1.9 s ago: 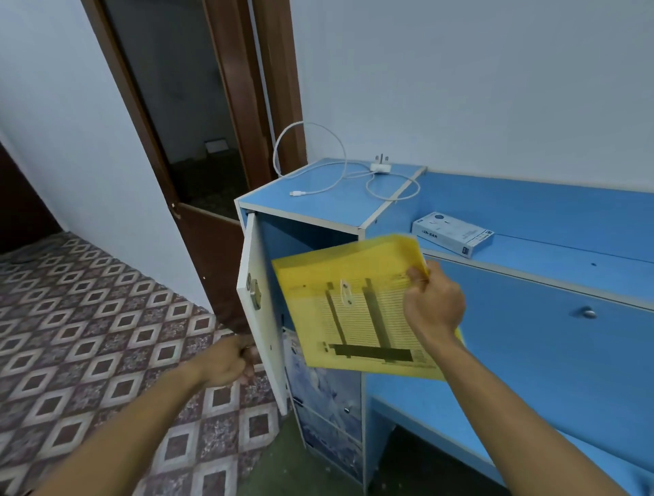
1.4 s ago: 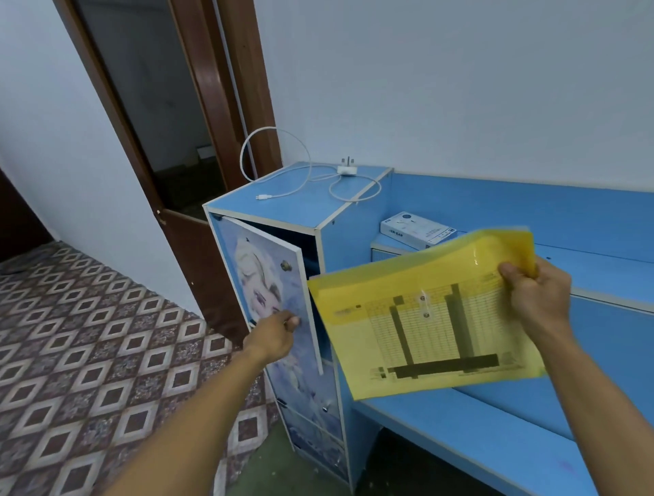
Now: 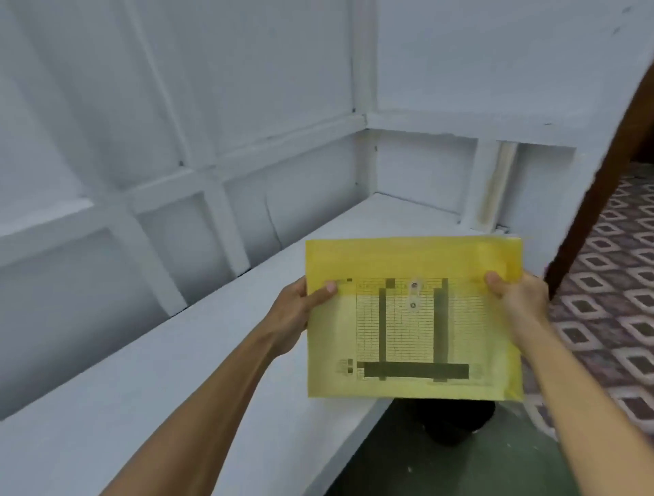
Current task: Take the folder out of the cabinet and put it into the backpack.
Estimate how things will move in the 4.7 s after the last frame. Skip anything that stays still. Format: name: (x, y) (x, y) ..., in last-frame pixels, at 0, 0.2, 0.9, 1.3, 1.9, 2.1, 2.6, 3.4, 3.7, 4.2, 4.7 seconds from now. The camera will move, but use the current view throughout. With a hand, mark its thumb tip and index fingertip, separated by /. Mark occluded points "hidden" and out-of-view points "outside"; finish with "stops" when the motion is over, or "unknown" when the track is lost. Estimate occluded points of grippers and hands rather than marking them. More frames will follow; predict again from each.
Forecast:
yellow plastic document folder: (414, 318) (287, 339) (104, 365) (105, 375) (116, 369) (101, 372) (79, 385) outside outside outside outside
left hand: (336, 282)/(339, 279) (201, 315)/(207, 309) outside outside outside outside outside outside outside outside outside
right hand: (488, 272)/(486, 269) (351, 284)/(349, 282) (175, 297)/(176, 287) (172, 324)/(176, 302) (168, 323)/(171, 308) (158, 323)/(160, 305) (149, 331)/(145, 315) (154, 413)/(155, 411) (133, 413)/(132, 414) outside outside

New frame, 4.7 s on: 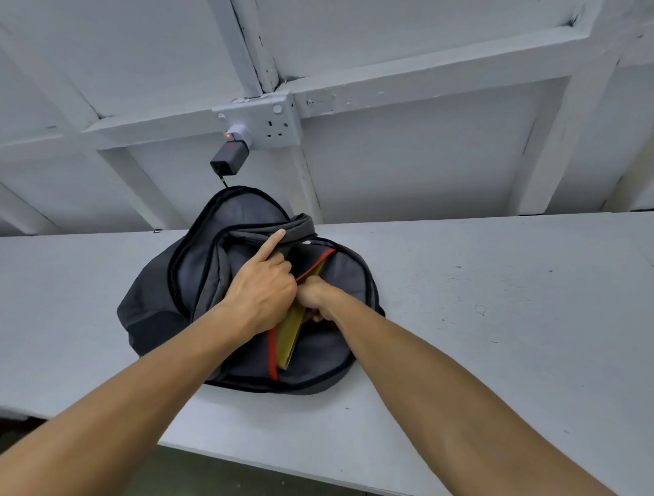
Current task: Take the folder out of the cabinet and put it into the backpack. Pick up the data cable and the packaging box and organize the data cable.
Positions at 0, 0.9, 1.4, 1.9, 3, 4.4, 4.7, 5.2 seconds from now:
dark grey backpack: (245, 299) (278, 309) stops
left hand: (291, 279)/(276, 292) (357, 310)/(340, 260) (366, 312)/(354, 275) outside unknown
right hand: (298, 295)/(293, 305) (368, 277)/(358, 281) (375, 276)/(378, 269) outside unknown

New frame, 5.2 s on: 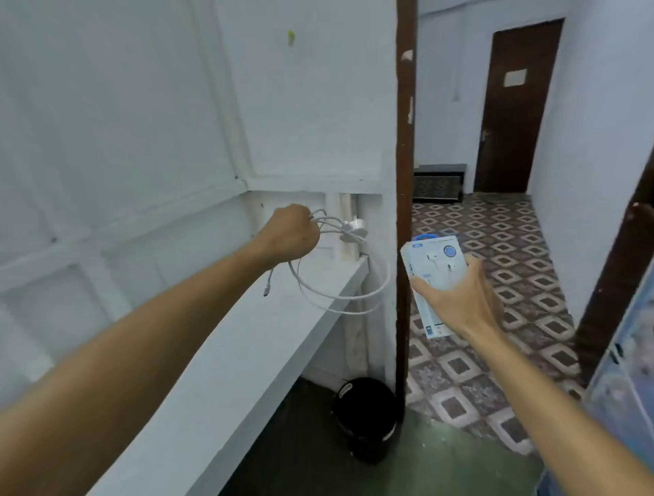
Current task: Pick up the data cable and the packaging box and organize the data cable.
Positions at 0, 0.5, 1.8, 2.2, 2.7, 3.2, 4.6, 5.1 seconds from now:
white data cable: (332, 266) outside outside outside outside outside outside outside
white three-pin plug: (354, 229) outside outside outside outside outside outside outside
blue and white packaging box: (437, 281) (98, 393) outside outside stops
left hand: (305, 225)/(307, 235) outside outside outside outside outside outside outside
right hand: (413, 277)/(458, 265) (89, 394)/(146, 360) (43, 453)/(64, 422) outside outside outside outside outside

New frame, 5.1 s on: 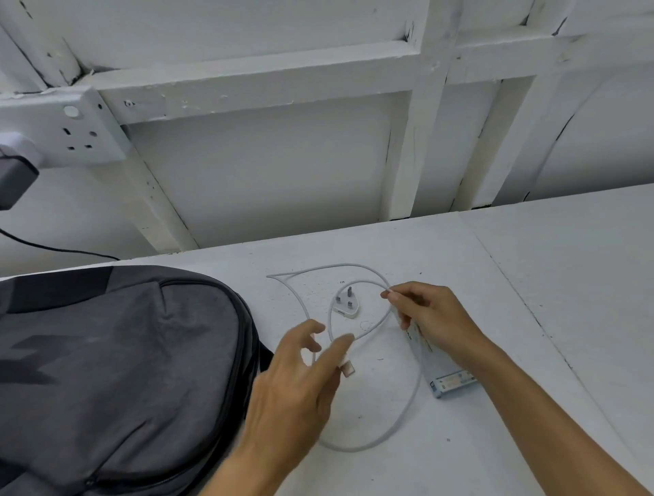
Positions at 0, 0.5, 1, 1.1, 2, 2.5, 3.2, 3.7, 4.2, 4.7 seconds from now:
white data cable: (353, 337) (344, 338) (358, 311) (355, 302) (395, 311) (445, 303) (387, 277) (376, 271) (392, 263) (440, 215)
left hand: (332, 360)/(349, 334) (288, 270)/(291, 276) (402, 349)/(386, 361) (405, 328)/(404, 338) (359, 264)/(367, 246) (400, 253)/(390, 254) (356, 176)/(357, 190) (377, 226)/(388, 244) (376, 264)/(347, 295) (319, 267)/(314, 292)
right hand: (391, 293)/(382, 296) (382, 372)/(375, 365) (409, 302)/(385, 302) (401, 309)/(372, 305) (465, 263)/(429, 275) (536, 243)/(509, 258) (422, 233)/(399, 238) (384, 203)/(353, 230) (404, 209)/(379, 208) (487, 137)/(455, 137)

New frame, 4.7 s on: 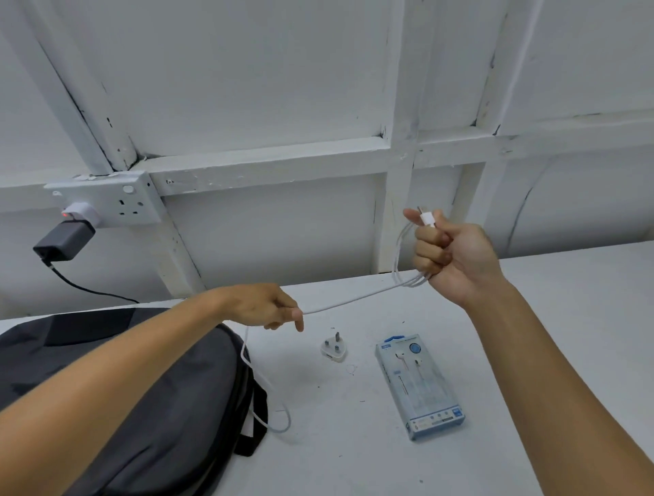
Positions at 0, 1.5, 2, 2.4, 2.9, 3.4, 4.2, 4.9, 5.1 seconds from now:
white data cable: (401, 271) (397, 272) (404, 257) (395, 260) (375, 277) (362, 287) (378, 271) (380, 276) (383, 293)
left hand: (307, 312)/(301, 333) (394, 233)/(405, 237) (410, 266)/(401, 287) (364, 320)/(370, 348) (322, 284)/(303, 298) (343, 236)/(351, 241) (369, 281)/(381, 280) (378, 294)/(380, 300) (382, 314)/(382, 329)
right hand: (431, 214)/(406, 214) (394, 231)/(382, 228) (402, 217)/(379, 221) (413, 207)/(415, 209) (396, 239)/(409, 248) (376, 262)/(377, 266) (383, 247)/(359, 248) (373, 256)/(368, 264) (395, 248)/(386, 249)

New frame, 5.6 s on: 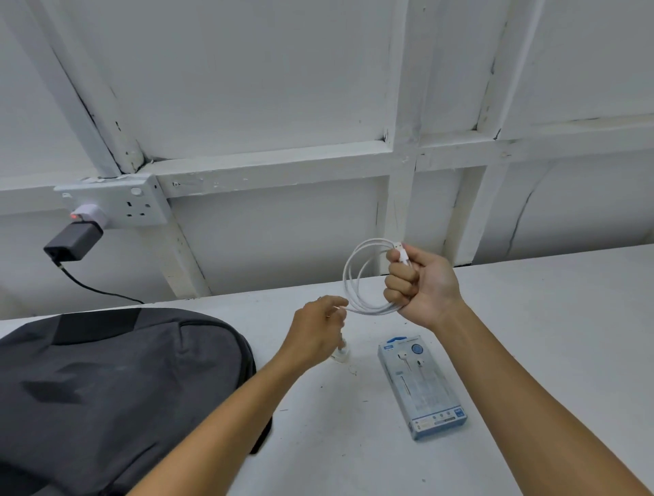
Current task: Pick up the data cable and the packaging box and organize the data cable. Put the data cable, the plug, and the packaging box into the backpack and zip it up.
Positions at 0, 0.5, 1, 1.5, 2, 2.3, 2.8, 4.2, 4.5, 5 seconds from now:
dark grey backpack: (114, 399) (114, 399) (114, 399) (114, 399) (114, 399) (114, 399) (87, 422) outside outside (8, 429)
white data cable: (372, 278) (351, 307) (337, 323) (335, 333) (334, 330) (327, 333) (289, 349) (134, 413) (146, 402) (146, 402)
left hand: (340, 307)/(348, 304) (325, 302)/(324, 294) (312, 316)/(325, 323) (312, 323)/(320, 332) (311, 316)/(318, 332) (260, 379)/(222, 342) (137, 366)/(149, 341) (71, 340)/(84, 316) (74, 342)/(88, 323) (79, 343)/(94, 323)
right hand: (399, 248)/(398, 258) (380, 264)/(381, 298) (341, 281)/(341, 286) (324, 307)/(331, 311) (325, 310)/(338, 306) (323, 312)/(334, 310) (285, 329)/(296, 325) (158, 358)/(170, 358) (164, 353)/(187, 333) (251, 323)/(248, 311)

